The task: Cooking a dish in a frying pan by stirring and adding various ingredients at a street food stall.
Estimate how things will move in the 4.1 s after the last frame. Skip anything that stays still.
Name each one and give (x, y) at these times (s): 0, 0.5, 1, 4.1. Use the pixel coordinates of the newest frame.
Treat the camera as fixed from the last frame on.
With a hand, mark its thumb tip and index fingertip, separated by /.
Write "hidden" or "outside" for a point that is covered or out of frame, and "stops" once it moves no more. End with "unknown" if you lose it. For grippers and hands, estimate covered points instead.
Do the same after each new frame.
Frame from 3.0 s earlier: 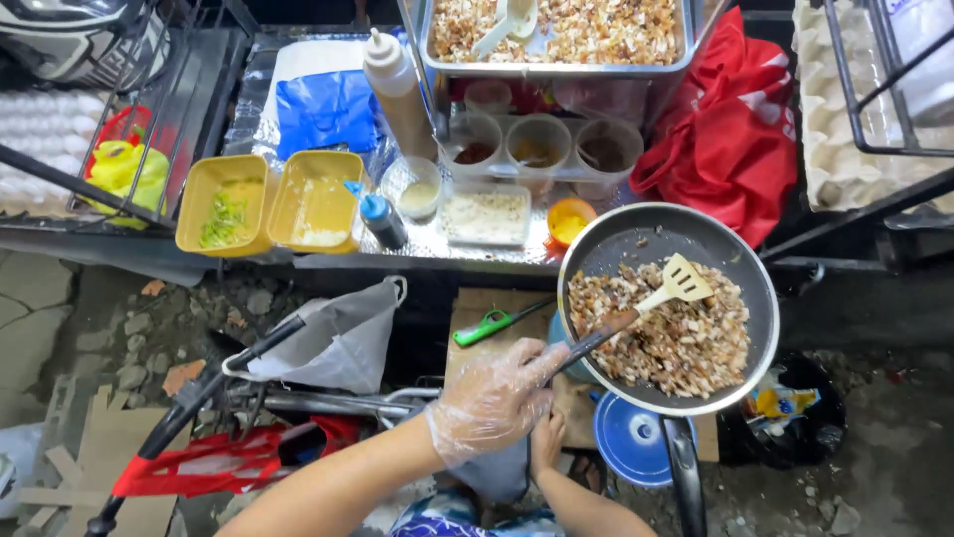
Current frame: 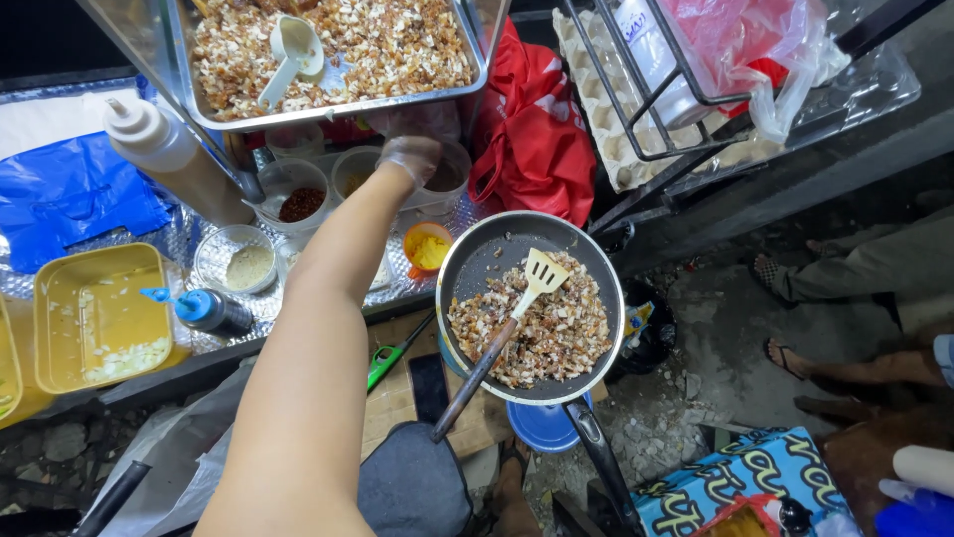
cream slotted spatula with dark handle: (504, 334) (504, 334) (504, 334) (496, 308)
left hand: (426, 158)/(427, 157) (424, 155)/(421, 158) (417, 160)/(413, 159) (441, 413)/(413, 367)

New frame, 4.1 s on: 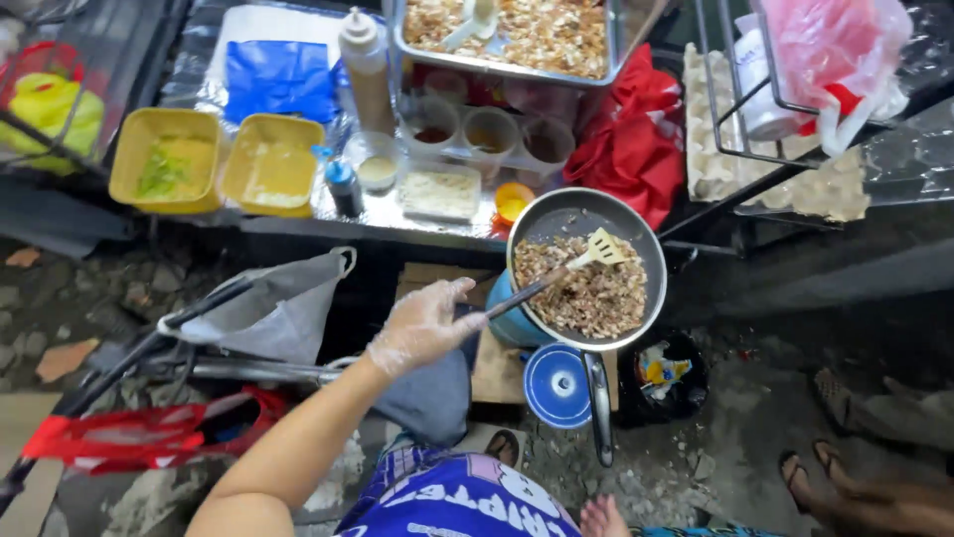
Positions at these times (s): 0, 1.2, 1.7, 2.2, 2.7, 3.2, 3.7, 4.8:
frying pan with black handle: (586, 268) (612, 290) (609, 283) (607, 283) (603, 284) (605, 285) (606, 288) (613, 297)
cream slotted spatula with dark handle: (549, 279) (621, 249) (596, 294) (575, 327) (575, 350) (588, 336) (578, 323) (584, 345)
left hand: (482, 318)/(471, 282) (673, 249)/(653, 262) (640, 335)/(613, 332) (614, 383)/(590, 386) (613, 405)/(577, 404) (624, 361)/(588, 361) (605, 353)/(580, 355) (617, 374)/(588, 371)
right hand: (613, 488)/(595, 491) (594, 405)/(570, 410) (590, 402)/(568, 410) (597, 389)/(568, 397) (583, 388)/(563, 398) stops

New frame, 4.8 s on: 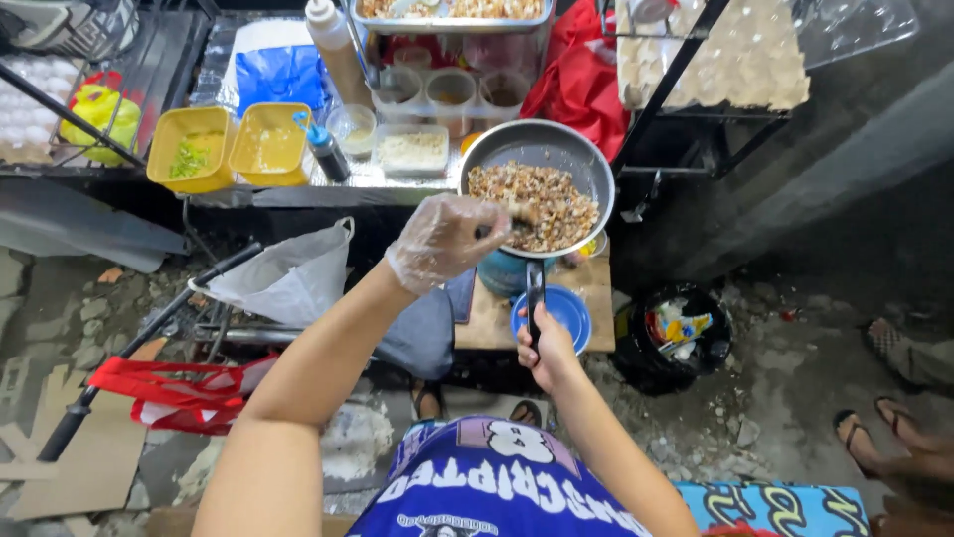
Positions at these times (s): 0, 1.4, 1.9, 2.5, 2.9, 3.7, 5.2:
frying pan with black handle: (537, 188) (546, 187) (544, 182) (534, 181) (536, 176) (567, 187) (548, 182)
cream slotted spatula with dark handle: (504, 225) (519, 175) (513, 222) (502, 223) (492, 218) (492, 216) (513, 229)
left hand: (510, 226)/(492, 233) (532, 176)/(513, 182) (525, 226)/(515, 234) (509, 224)/(501, 235) (492, 214)/(483, 231) unknown
right hand: (543, 301)/(524, 312) (540, 302)/(521, 314) (535, 297)/(517, 312) (537, 296)/(520, 311) (541, 298)/(523, 311) outside (537, 296)/(516, 319)

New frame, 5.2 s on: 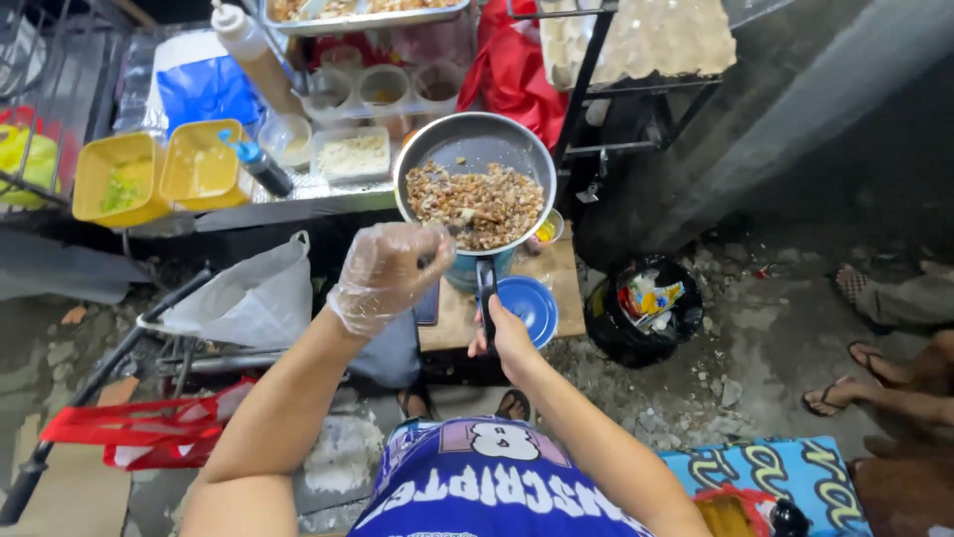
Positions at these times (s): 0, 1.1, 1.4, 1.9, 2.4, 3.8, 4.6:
cream slotted spatula with dark handle: (447, 236) (426, 161) (417, 184) stops
dark sauce bottle with blue cap: (264, 169) (264, 169) (264, 169) (271, 168) (428, 131) (379, 114) (455, 172)
left hand: (455, 256)/(434, 262) (393, 163)/(395, 161) (318, 184)/(322, 177) (297, 168)/(267, 164) (420, 108)/(431, 101) (377, 120)/(386, 100) (440, 147)/(443, 143)
right hand: (496, 295)/(477, 320) (512, 300)/(492, 324) (534, 302)/(508, 327) (527, 311)/(502, 332) (501, 301)/(483, 325) (492, 293)/(476, 318) (496, 294)/(479, 317)

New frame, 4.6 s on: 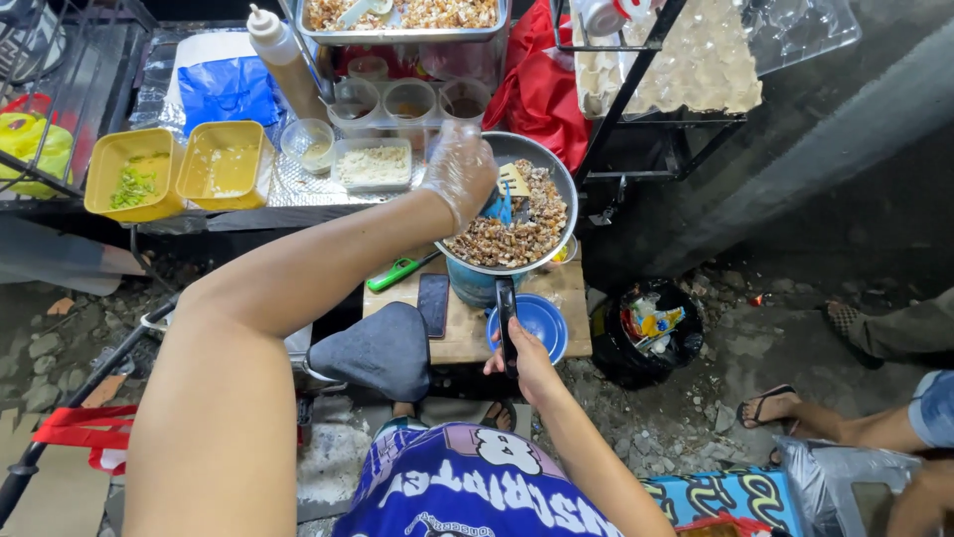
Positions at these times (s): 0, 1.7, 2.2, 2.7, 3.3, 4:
frying pan with black handle: (507, 204) (569, 237) (543, 223) (523, 195) (510, 204) (499, 208)
cream slotted spatula with dark handle: (504, 183) hidden (443, 199) (398, 174) (421, 214) (491, 216)
dark sauce bottle with blue cap: (486, 197) (289, 179) (280, 172) stops
left hand: (471, 171)/(474, 167) (313, 190)/(267, 183) (400, 231)/(396, 220) (314, 272)/(325, 259) (377, 273)/(380, 266) (500, 208)/(495, 218)
right hand: (515, 317)/(496, 340) (550, 420)/(520, 427) (524, 324)/(505, 341) (512, 328)/(505, 351) (513, 317)/(506, 339) (507, 317)/(500, 339)

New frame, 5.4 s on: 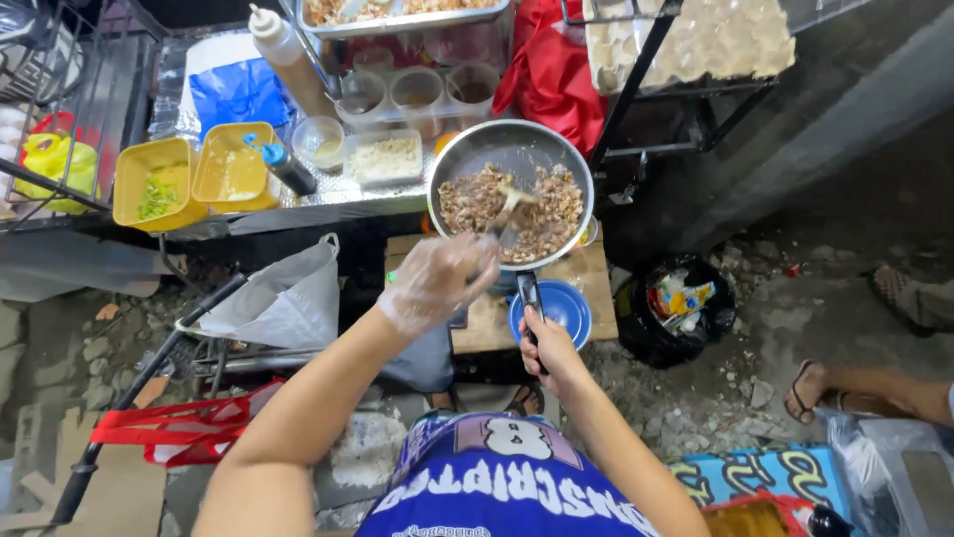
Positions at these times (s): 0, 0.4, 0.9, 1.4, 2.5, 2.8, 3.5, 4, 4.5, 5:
cream slotted spatula with dark handle: (496, 227) (471, 277) (472, 168) (531, 193) (472, 214) (477, 159) (442, 238) (483, 225) (475, 236) (514, 156)
left hand: (500, 263)/(487, 259) (470, 315)/(450, 320) (473, 176)/(466, 184) (542, 214)/(535, 213) (473, 223)/(468, 222) (485, 160)/(473, 173) (430, 255)/(406, 267) (491, 247)/(468, 253) (485, 258)/(453, 272) (515, 172)/(501, 183)

